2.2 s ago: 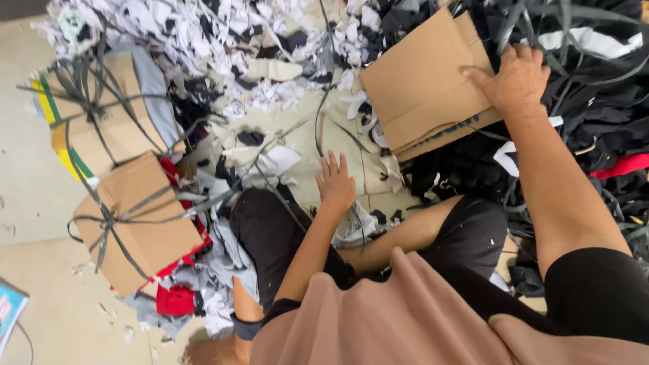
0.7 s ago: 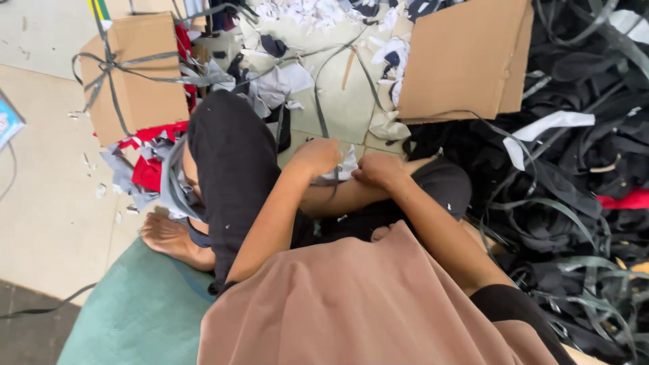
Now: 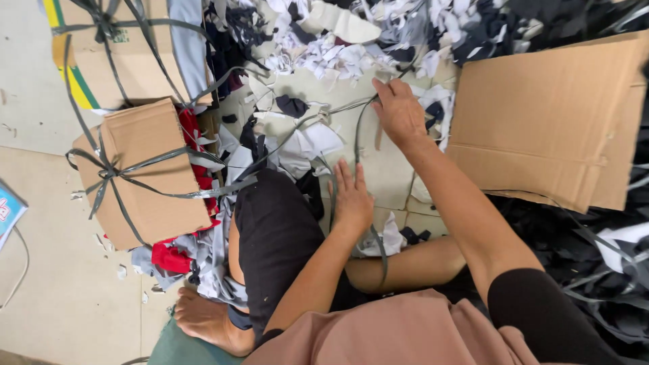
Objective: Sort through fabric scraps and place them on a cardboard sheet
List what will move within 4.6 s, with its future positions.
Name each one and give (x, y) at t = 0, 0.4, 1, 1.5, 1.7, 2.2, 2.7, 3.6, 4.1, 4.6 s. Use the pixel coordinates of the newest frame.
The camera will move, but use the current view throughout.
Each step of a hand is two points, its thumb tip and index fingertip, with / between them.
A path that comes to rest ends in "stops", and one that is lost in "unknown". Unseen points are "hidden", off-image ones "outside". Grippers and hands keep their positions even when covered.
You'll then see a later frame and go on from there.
long dark grey plastic strap: (358, 137) (367, 133) (367, 133) (367, 133) (367, 133) (386, 133) (393, 134) (395, 131) (397, 128) (392, 136)
thin dark plastic strap: (350, 105) (314, 132) (377, 128) (365, 127) stops
left hand: (372, 199)/(357, 166) (380, 217)/(383, 188) (360, 219)/(356, 206) (346, 201)/(346, 183) (356, 209)/(362, 194) (350, 204)/(353, 204) (356, 215)/(363, 190) (390, 205)/(393, 184) (381, 183)/(369, 153) (381, 176)/(367, 147)
right hand: (376, 106)/(377, 83) (359, 143)/(354, 137) (419, 185)/(421, 185) (327, 154)/(319, 128) (342, 162)/(343, 133) (374, 227)/(373, 219) (414, 105)/(432, 109) unknown

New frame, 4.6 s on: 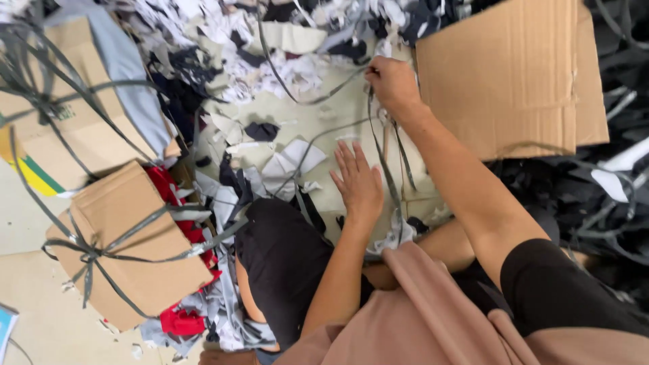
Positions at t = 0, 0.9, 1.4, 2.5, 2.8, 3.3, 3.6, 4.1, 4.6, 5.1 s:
long dark grey plastic strap: (373, 127) (377, 123) (372, 124) (395, 87) (357, 214) (362, 129) (362, 129) (362, 129) (377, 162) (371, 164)
thin dark plastic strap: (345, 126) (345, 126) (345, 126) (345, 126) (345, 126) (345, 126) (413, 140) (385, 195) stops
left hand: (376, 168)/(354, 144) (373, 157)/(358, 139) (393, 168)/(378, 140) (348, 178)/(350, 154) (344, 179)/(341, 155) (365, 176)/(349, 147) (356, 170)/(341, 141) (347, 159)/(335, 132) (368, 168)/(355, 140) (423, 157)/(411, 125)
right hand: (367, 71)/(370, 67) (384, 163)/(385, 162) (345, 104)/(343, 100) (360, 236)/(360, 227) (403, 327)/(399, 318) (407, 210)/(400, 197) (429, 169)/(429, 164) (379, 194)/(379, 193) (389, 220)/(382, 214) (531, 102)/(542, 91)

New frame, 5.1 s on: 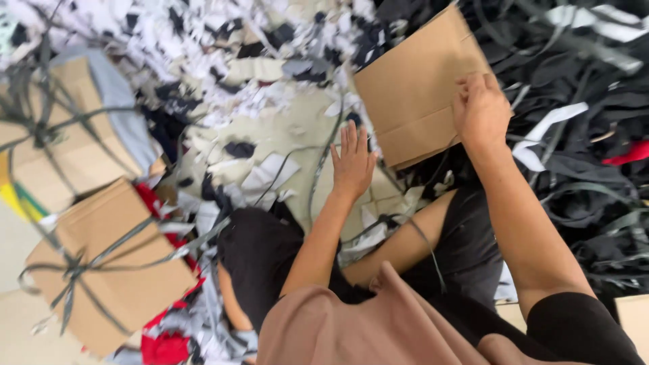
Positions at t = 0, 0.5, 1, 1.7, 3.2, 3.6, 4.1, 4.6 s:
plain brown cardboard sheet: (421, 89) (416, 90) (385, 92) (340, 152) (317, 142) (320, 148) (316, 145) (320, 156)
long dark grey plastic strap: (327, 152) (327, 152) (327, 152) (327, 152) (327, 152) (324, 218) (317, 96) (317, 96)
left hand: (377, 156)/(363, 131) (421, 145)/(402, 124) (296, 140)/(292, 129) (308, 166)/(296, 157) (299, 184)/(287, 160) (299, 186)/(287, 159) (307, 190)/(303, 157) (319, 191)/(303, 159)
right hand: (451, 101)/(456, 91) (451, 96)/(469, 93) (445, 99)/(459, 109) (375, 152)/(385, 149) (317, 188)/(318, 176) (345, 244)/(343, 237) (318, 157)/(325, 134) (316, 180)/(314, 152)

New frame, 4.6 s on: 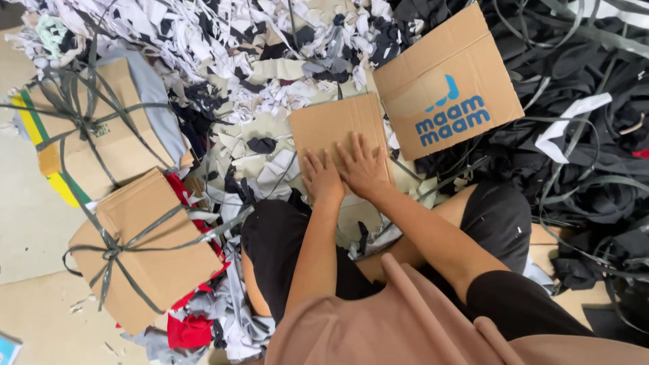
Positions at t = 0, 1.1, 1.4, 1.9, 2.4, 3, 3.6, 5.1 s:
long grey fabric strip: hidden hidden hidden (236, 275) (229, 328) (262, 316) outside (323, 341)
bunch of grey fabric scraps: (231, 304) (231, 304) (231, 304) (231, 304) (237, 315) (284, 292) (248, 321) (324, 267)
left hand: (340, 182)/(325, 151) (332, 237)/(332, 213) (237, 315)/(229, 296) (235, 318)/(203, 318) (219, 325)/(193, 325) (223, 308)/(223, 304) (203, 342)/(194, 327) (320, 333)/(323, 306)
right hand: (337, 171)/(336, 144) (356, 229)/(348, 218) (252, 306)/(245, 305) (235, 309)/(193, 306) (263, 359)/(257, 354) (235, 299)/(231, 297) (220, 357)/(203, 361) (334, 329)/(315, 306)

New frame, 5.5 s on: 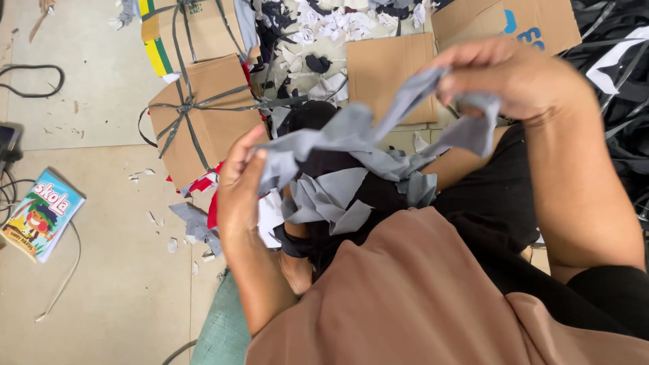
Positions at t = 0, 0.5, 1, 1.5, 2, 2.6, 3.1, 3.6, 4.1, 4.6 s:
long grey fabric strip: (375, 122) (350, 127) (382, 103) outside (423, 19) (405, 66) (409, 67) (396, 19) stops
wide grey fabric piece: hidden hidden hidden (384, 157) (384, 157) (384, 157) (384, 157) (361, 151) (377, 128) (372, 91)
left hand: (266, 152)/(263, 129) (341, 165)/(339, 133) (370, 92)/(373, 66) outside outside (390, 129)/(393, 121) (392, 114)/(393, 105) (356, 127)/(361, 111) (349, 120)/(357, 123) (318, 100)/(324, 85)
right hand: (441, 93)/(416, 81) (364, 129)/(336, 55) (402, 78)/(390, 22) outside outside (415, 121)/(410, 111) (423, 124)/(416, 112) (371, 170)/(374, 168) (371, 83)/(377, 85) (417, 51)/(401, 45)

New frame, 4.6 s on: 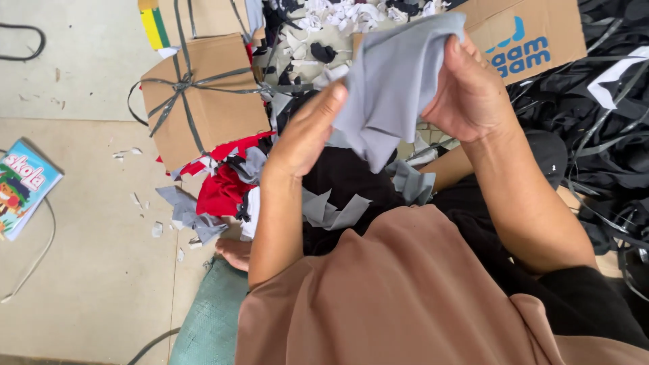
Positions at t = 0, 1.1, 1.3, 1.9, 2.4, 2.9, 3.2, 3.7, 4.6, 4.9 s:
wide grey fabric piece: (390, 86) (404, 71) (405, 22) (376, 66) outside (374, 70) (373, 63) (374, 75) (364, 64) (364, 64)
rounded grey fabric scrap: (349, 136) (349, 136) (349, 136) (349, 136) (349, 136) (349, 136) (349, 136) (349, 136) (349, 136) (330, 138)
left hand: (338, 90)/(339, 76) (369, 71)/(360, 83) (374, 31)/(368, 41) (361, 96)/(356, 100) (375, 29)/(376, 30) (358, 107)/(353, 107) (355, 78)/(356, 76) (353, 75)/(358, 74) (333, 59)/(338, 50) (315, 73)/(322, 61)
right hand: (449, 48)/(431, 41) (434, 46)/(437, 24) outside (403, 91)/(408, 85) outside (392, 116)/(392, 110) (394, 117)/(391, 114) (372, 46)/(375, 41) (366, 51)/(367, 32) (343, 107)/(340, 106)

